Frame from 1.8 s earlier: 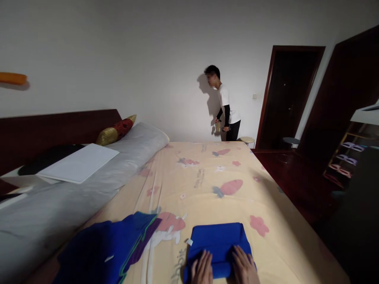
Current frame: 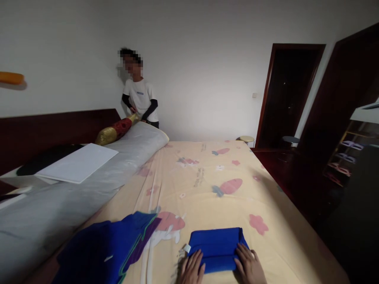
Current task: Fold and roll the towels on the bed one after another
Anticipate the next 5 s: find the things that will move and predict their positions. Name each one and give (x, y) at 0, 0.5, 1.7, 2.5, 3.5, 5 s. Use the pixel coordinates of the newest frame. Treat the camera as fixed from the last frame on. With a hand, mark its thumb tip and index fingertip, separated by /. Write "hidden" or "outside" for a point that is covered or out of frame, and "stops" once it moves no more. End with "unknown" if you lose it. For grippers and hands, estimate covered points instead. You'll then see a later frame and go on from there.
left hand: (202, 267)/(206, 254) (212, 263)/(215, 252) (189, 233)/(191, 236) (191, 234)/(194, 233) (200, 281)/(207, 258) (190, 270)/(198, 253)
right hand: (237, 262)/(233, 251) (241, 245)/(240, 242) (244, 241)/(241, 231) (242, 234)/(237, 229) (237, 278)/(230, 261) (245, 263)/(239, 255)

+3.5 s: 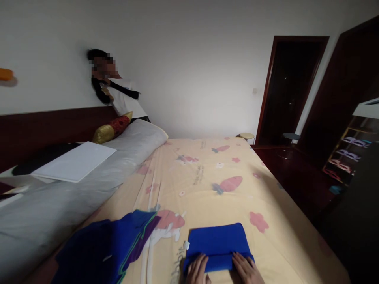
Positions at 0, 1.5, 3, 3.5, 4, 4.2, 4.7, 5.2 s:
blue towel: (218, 247) (218, 243) (217, 236) (216, 244) (218, 242) (216, 241) (218, 240) (218, 237)
left hand: (201, 277)/(207, 255) (190, 267)/(198, 250) (195, 251)/(200, 235) (192, 258)/(196, 239) (208, 262)/(217, 240) (208, 254)/(213, 237) (210, 252)/(216, 232) (196, 246)/(201, 231)
right hand: (237, 274)/(230, 258) (245, 259)/(239, 251) (242, 247)/(235, 237) (235, 253)/(227, 237) (230, 251)/(225, 235) (237, 245)/(232, 230) (233, 251)/(228, 233) (241, 244)/(234, 229)

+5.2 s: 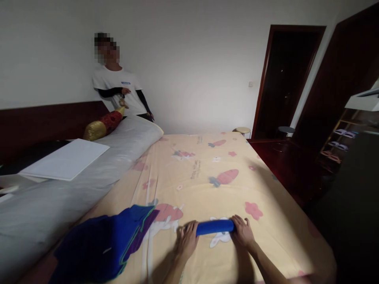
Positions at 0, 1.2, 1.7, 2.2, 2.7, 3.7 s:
blue towel: (216, 227) (216, 237) (219, 237) (234, 250) (242, 249) (285, 200)
left hand: (195, 236)/(200, 223) (191, 246)/(196, 236) (191, 250)/(196, 236) unknown
right hand: (238, 233)/(230, 219) (245, 241)/(237, 227) (246, 239)/(238, 230) (241, 250)/(234, 237) (245, 248)/(240, 234) (302, 218)/(300, 209)

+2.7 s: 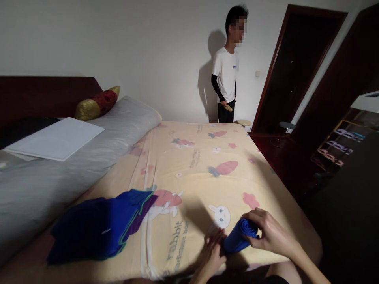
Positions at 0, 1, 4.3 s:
blue towel: (239, 237) (282, 193) (292, 208)
blue towel: (96, 227) (96, 227) (196, 194)
left hand: (224, 257)/(227, 237) (222, 258)/(228, 238) (179, 191)/(180, 188)
right hand: (246, 237)/(241, 224) (296, 211)/(295, 203) (265, 219)/(261, 206)

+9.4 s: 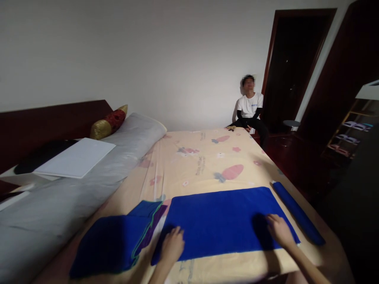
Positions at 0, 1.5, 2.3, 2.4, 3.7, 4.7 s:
left hand: (178, 242)/(183, 233) (179, 236)/(176, 225) (188, 216)/(186, 207) (182, 217)/(179, 208) (180, 202)/(177, 196) (209, 232)/(208, 219)
right hand: (271, 225)/(264, 220) (263, 224)/(263, 212) (254, 212)/(255, 203) (261, 212)/(262, 203) (258, 198)/(261, 191) (236, 227)/(235, 215)

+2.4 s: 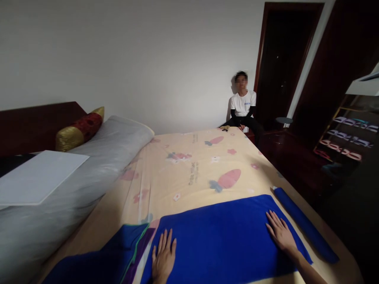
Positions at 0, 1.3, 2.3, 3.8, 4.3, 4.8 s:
left hand: (174, 241)/(171, 229) (171, 221)/(168, 214) (207, 259)/(206, 241) (224, 223)/(224, 212) (217, 206)/(218, 202) (215, 197)/(216, 197)
right hand: (265, 225)/(265, 213) (261, 209)/(263, 199) (239, 248)/(237, 232) outside/(229, 279) unknown

